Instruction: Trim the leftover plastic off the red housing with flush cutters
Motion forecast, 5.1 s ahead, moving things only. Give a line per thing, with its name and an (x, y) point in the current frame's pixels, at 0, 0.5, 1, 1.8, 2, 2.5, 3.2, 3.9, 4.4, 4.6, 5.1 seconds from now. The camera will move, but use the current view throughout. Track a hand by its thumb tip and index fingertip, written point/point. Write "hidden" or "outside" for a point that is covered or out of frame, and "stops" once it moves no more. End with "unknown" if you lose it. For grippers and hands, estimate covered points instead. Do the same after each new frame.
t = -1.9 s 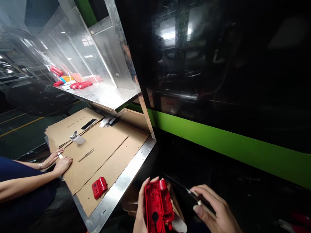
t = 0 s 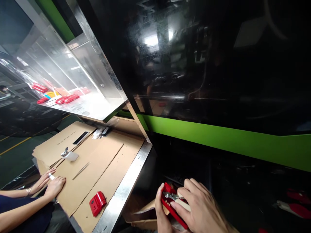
red plastic housing: (172, 206) (167, 211) (161, 217) (165, 231) (165, 231) (165, 229) (165, 228) (166, 228) (171, 226) (168, 223) (170, 230)
white-handled flush cutters: (175, 198) (184, 193) (195, 163) (164, 217) (163, 216) (162, 215) (164, 214) (164, 213) (169, 213) (168, 209) outside
right hand: (177, 200)/(180, 202) (182, 199)/(182, 198) (199, 165)/(195, 166) (168, 223)/(160, 203) (167, 225)/(159, 202) (165, 220)/(161, 204) (167, 220)/(164, 206) (167, 220)/(164, 204) (172, 214)/(174, 211) (169, 223)/(169, 207) (171, 224)/(166, 229)

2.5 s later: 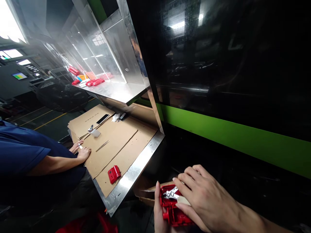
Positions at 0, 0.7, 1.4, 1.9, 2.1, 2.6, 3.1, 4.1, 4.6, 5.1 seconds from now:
red plastic housing: (174, 207) (175, 206) (176, 206) (180, 206) (178, 203) (181, 209) (189, 223) (187, 224) (184, 216) (186, 218)
white-handled flush cutters: (174, 195) (176, 194) (176, 194) (180, 195) (180, 191) (176, 211) (180, 200) (240, 176) (215, 161) (180, 201)
left hand: (163, 181)/(178, 179) (164, 181)/(180, 183) (167, 182)/(179, 185) (169, 181)/(185, 185) (167, 182)/(183, 185) (169, 185)/(179, 193) (174, 186)/(186, 189) (166, 190)/(204, 188) (159, 186)/(191, 178) unknown
right hand: (177, 199)/(174, 185) (179, 200)/(177, 188) (179, 199)/(176, 186) (183, 197)/(185, 195) (180, 203)/(181, 190) (183, 204)/(178, 206) (185, 198)/(176, 196) (224, 173)/(226, 168) (209, 168)/(213, 157) (185, 204)/(180, 190)

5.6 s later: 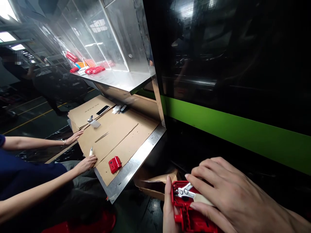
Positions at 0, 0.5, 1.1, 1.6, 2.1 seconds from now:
left hand: (172, 181)/(184, 180) (174, 188)/(171, 176) (173, 185)/(174, 176) (172, 188)/(164, 177) (176, 193)/(166, 180)
right hand: (193, 196)/(192, 188) (195, 195)/(192, 187) (196, 194)/(188, 186) (195, 192)/(189, 183) (197, 195)/(194, 188)

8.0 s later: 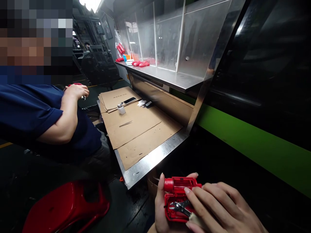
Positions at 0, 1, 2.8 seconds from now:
red plastic housing: (181, 198) (183, 200) (175, 204)
left hand: (164, 173)/(194, 175) (168, 174)/(198, 177) (148, 193)/(176, 174)
right hand: (195, 216)/(187, 193) (191, 209)/(184, 192) unknown

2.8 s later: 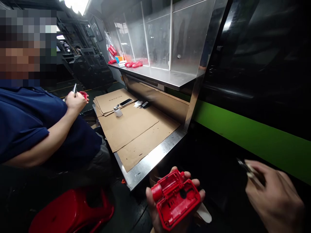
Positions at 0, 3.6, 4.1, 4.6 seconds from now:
red plastic housing: (176, 199) (166, 183) (176, 193) (195, 210)
white-handled flush cutters: hidden hidden (242, 179) (252, 195)
left hand: (149, 191)/(175, 171) (182, 184)/(181, 171) (161, 185)/(182, 168) (201, 225)/(200, 185)

